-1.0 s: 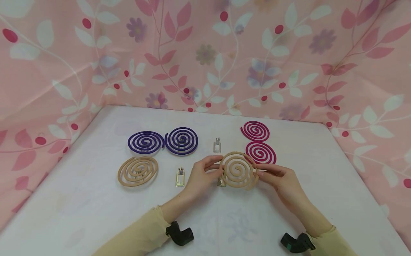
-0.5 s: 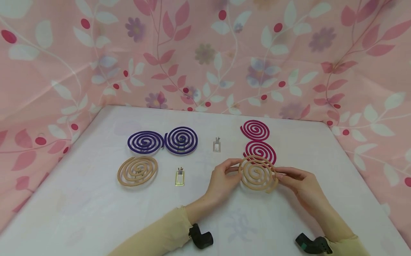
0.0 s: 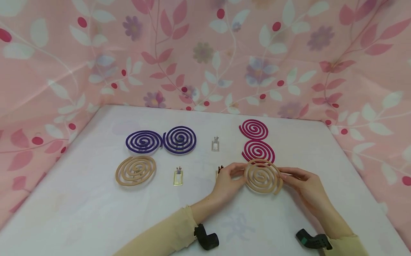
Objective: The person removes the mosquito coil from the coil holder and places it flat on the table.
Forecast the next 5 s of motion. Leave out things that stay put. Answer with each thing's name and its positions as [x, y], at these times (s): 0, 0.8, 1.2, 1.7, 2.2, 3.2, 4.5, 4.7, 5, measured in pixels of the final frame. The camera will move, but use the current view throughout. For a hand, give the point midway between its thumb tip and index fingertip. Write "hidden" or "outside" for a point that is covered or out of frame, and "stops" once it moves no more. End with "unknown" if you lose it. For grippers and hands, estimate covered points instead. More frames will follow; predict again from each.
tan mosquito coil: [263, 176] [265, 182] stops
left hand: [247, 172] [249, 176] [250, 177] [250, 177] [250, 179] [249, 178] [156, 141] [155, 135] [156, 133]
right hand: [279, 172] [282, 174] [283, 176] [282, 175] [281, 174] [280, 174] [216, 134] [207, 127] [200, 126]

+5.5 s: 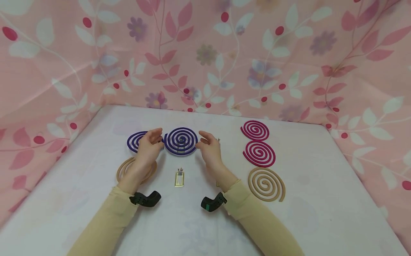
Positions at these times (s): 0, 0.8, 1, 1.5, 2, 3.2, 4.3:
purple mosquito coil: [181, 141] [181, 141] [181, 141] [181, 140] [181, 136] [184, 133] [199, 121]
left hand: [160, 136] [163, 139] [163, 138] [162, 137] [161, 134] [163, 130] [181, 120]
right hand: [196, 138] [192, 143] [191, 143] [192, 142] [193, 140] [197, 136] [214, 124]

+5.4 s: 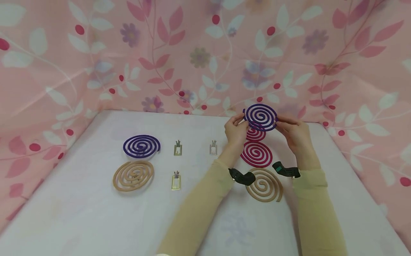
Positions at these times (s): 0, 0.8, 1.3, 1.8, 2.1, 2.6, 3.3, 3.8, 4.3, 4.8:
purple mosquito coil: [260, 117] [280, 131] [282, 134] stops
left hand: [247, 118] [266, 134] [269, 138] [270, 140] [270, 140] [271, 140] [273, 140] stops
right hand: [276, 118] [296, 131] [298, 135] [299, 136] [299, 136] [298, 134] [296, 133] [297, 132] [296, 131] [296, 128]

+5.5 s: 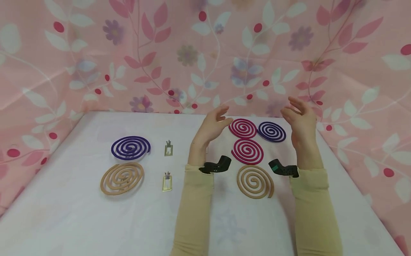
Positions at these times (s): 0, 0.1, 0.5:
left hand: [229, 112] [227, 110] [216, 102]
right hand: [285, 101] [283, 99] [266, 96]

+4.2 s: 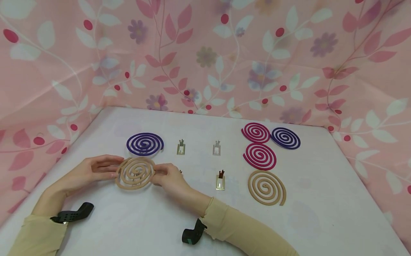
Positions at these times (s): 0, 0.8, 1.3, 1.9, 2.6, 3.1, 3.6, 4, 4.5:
tan mosquito coil: [136, 173] [135, 172] [133, 171] [133, 171] [153, 160] [198, 159] [236, 158] [251, 153] [270, 151]
left hand: [116, 167] [116, 167] [112, 165] [111, 163] [131, 155] [177, 154] [215, 151] [233, 146] [252, 143]
right hand: [148, 175] [147, 174] [147, 171] [147, 169] [167, 157] [213, 156] [251, 154] [265, 150] [285, 147]

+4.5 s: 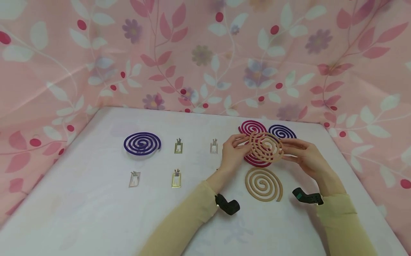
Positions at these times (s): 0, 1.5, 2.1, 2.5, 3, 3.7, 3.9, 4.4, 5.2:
tan mosquito coil: [266, 148] [291, 159] [293, 162] [292, 162] stops
left hand: [249, 141] [276, 157] [279, 160] [282, 163] [283, 165] [284, 165] [284, 165] [282, 163] [276, 153]
right hand: [281, 144] [303, 154] [305, 151] [306, 151] [305, 150] [304, 150] [304, 151] [305, 150] [300, 140]

